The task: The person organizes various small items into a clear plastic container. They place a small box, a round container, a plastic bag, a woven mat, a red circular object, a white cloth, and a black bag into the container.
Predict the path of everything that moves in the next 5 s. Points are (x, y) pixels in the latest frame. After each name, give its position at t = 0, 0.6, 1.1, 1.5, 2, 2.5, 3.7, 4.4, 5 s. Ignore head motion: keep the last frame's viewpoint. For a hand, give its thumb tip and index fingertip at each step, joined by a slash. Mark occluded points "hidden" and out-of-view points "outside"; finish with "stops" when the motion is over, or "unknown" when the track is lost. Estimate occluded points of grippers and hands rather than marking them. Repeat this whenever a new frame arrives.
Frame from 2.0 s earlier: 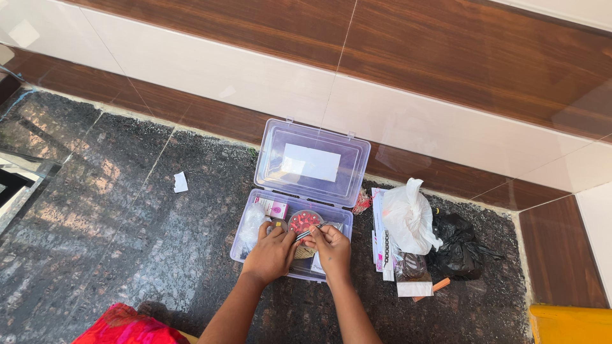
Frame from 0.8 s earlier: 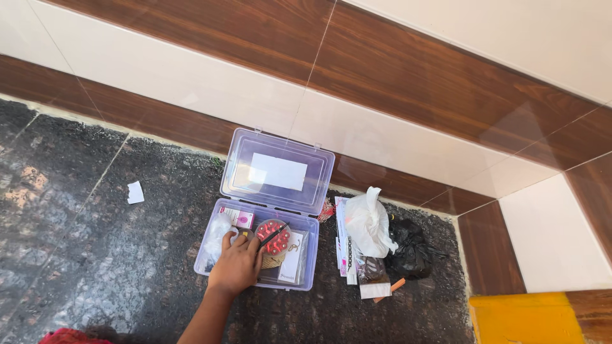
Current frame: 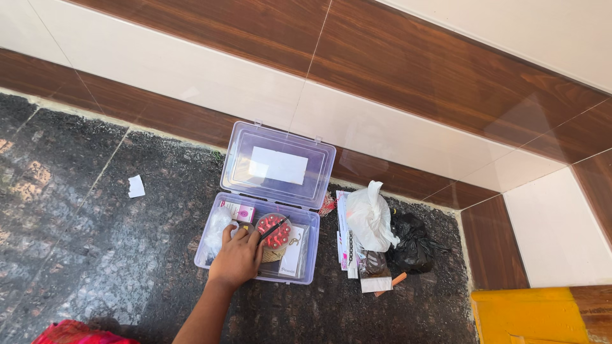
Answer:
black cosmetic pencil: (273, 228) (279, 246) (281, 241) (284, 238) (289, 232) (271, 270) (271, 250) (285, 257) (307, 237)
left hand: (262, 243)/(256, 240) (263, 248)/(262, 244) (261, 252)/(265, 243) (266, 251)/(266, 245) (251, 245)/(258, 228) (251, 245)/(256, 236) (240, 240)/(249, 229) (241, 239)/(249, 229) (245, 240)/(252, 232)
right hand: (266, 292)/(263, 279) (296, 254)/(290, 245) (286, 242)/(279, 241) (283, 241)/(275, 247) (290, 239)/(286, 235) (282, 273)/(277, 271) (284, 257)/(283, 253) (287, 260)/(284, 262) (299, 263)/(306, 253)

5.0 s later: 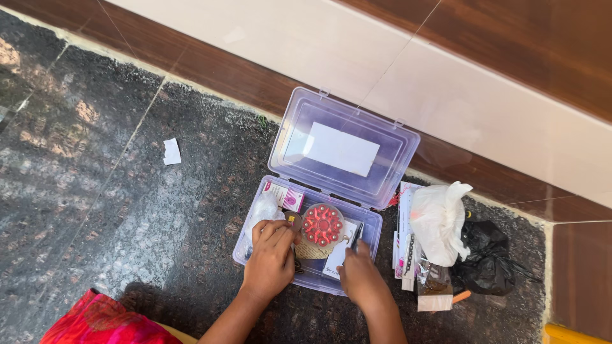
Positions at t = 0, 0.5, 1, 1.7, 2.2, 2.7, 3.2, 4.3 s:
black cosmetic pencil: (355, 239) (351, 255) stops
clear packet of dark bands with white label: (434, 285) (434, 285) (434, 285) (434, 285) (412, 266) (402, 257) (406, 267) (464, 278)
long white card with black pattern: (410, 256) (410, 256) (410, 256) (410, 256) hidden hidden hidden (440, 276)
right hand: (341, 268)/(350, 256) (357, 257)/(353, 245) (465, 292)/(459, 278) (462, 296)/(458, 282) (439, 285)/(431, 270) (462, 294)/(448, 271) (392, 270)/(388, 253) (436, 274)/(463, 259)

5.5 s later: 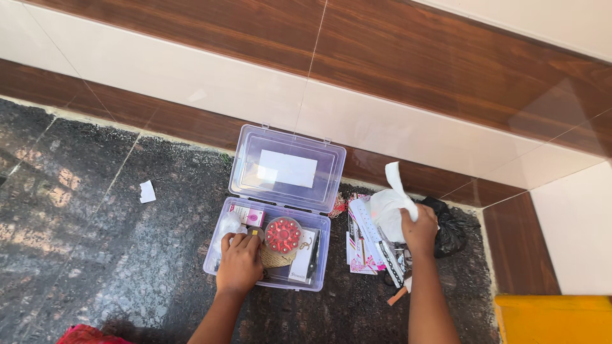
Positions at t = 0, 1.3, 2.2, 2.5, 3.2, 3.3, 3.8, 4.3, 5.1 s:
knotted white plastic bag: (392, 210) (310, 244) (297, 250) (301, 256) (300, 255) (301, 254) (299, 253) stops
left hand: (257, 250)/(258, 247) (257, 251)/(257, 232) (262, 253)/(271, 227) (265, 260)/(290, 237) (268, 262)/(288, 248) (268, 262)/(288, 248) (268, 262)/(287, 248) (268, 260)/(286, 249) (261, 257)/(267, 235)
right hand: (402, 207)/(413, 204) (321, 237)/(317, 237) (303, 263)/(310, 239) (306, 249)/(318, 230) (312, 266)/(312, 248) (311, 282)/(308, 256) (305, 279)/(307, 254) (296, 278)/(307, 235) (303, 261)/(300, 247)

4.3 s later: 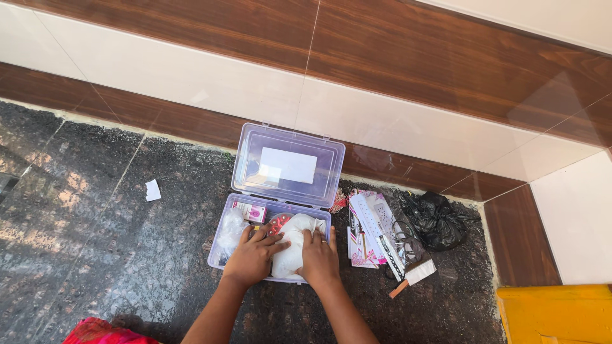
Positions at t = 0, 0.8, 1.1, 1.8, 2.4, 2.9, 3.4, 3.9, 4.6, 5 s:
black eyeliner pen: hidden hidden hidden hidden (304, 234) (337, 226) (383, 224) (327, 234) (299, 253) (300, 251)
knotted white plastic bag: (295, 246) (295, 247) (298, 247) (298, 247) (298, 247) (313, 240) (362, 237) stops
left hand: (269, 254)/(287, 243) (262, 252)/(268, 230) (266, 250)/(267, 228) (258, 250)/(258, 226) (265, 246)/(263, 228) (262, 248)/(262, 229) (261, 247)/(262, 227) (285, 248)/(285, 230) (300, 267)/(301, 261) (301, 267)/(294, 260)
right hand: (297, 272)/(307, 230) (304, 255)/(300, 242) (382, 219)/(380, 208) (416, 213)/(420, 208) (304, 258)/(315, 245) (326, 237)/(335, 231) (370, 233)/(381, 234) (329, 233)/(319, 232) (312, 240)/(309, 231) (314, 237)/(310, 231)

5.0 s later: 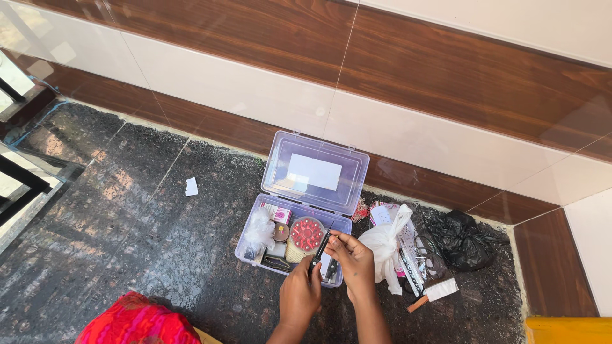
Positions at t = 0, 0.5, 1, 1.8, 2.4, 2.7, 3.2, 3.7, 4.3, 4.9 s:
black eyeliner pen: (319, 251) (320, 250) (320, 254) (320, 253) (320, 259) (322, 253) (319, 255) (337, 247) (331, 259) (330, 260)
left hand: (319, 266)/(313, 259) (318, 265)/(310, 258) (319, 272)/(313, 258) (320, 272)/(314, 254) (311, 269)/(314, 264) (321, 274)/(315, 262) (318, 274)/(311, 258) (291, 266)/(283, 246) (279, 241)/(279, 224) (280, 245)/(279, 227)
right hand: (333, 239)/(330, 233) (333, 239)/(331, 232) (334, 240)/(331, 233) (333, 240)/(330, 233) (331, 246)/(327, 239) (333, 242)/(330, 236) (331, 242)/(329, 237) (349, 237)/(347, 231) (331, 244)/(337, 245) (335, 247)/(333, 239)

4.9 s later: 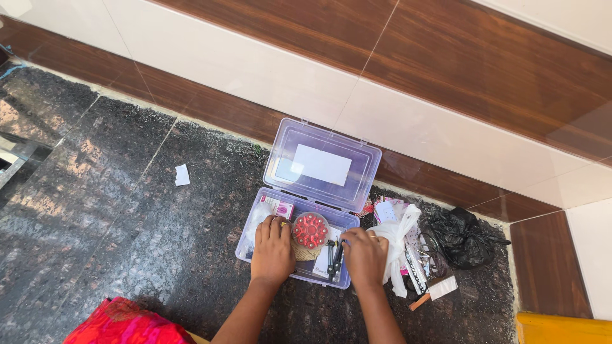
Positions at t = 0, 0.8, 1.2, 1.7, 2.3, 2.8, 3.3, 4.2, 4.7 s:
knotted white plastic bag: (393, 243) (393, 243) (393, 243) (393, 243) (376, 248) (388, 245) (385, 232) (376, 234) (376, 234)
right hand: (344, 246)/(342, 237) (345, 247)/(337, 248) (434, 253)/(433, 244) (450, 256)/(445, 243) (376, 254)/(375, 239) (400, 244)/(394, 231) (401, 234)/(398, 218) (418, 257)/(443, 247) (430, 243)/(432, 246)

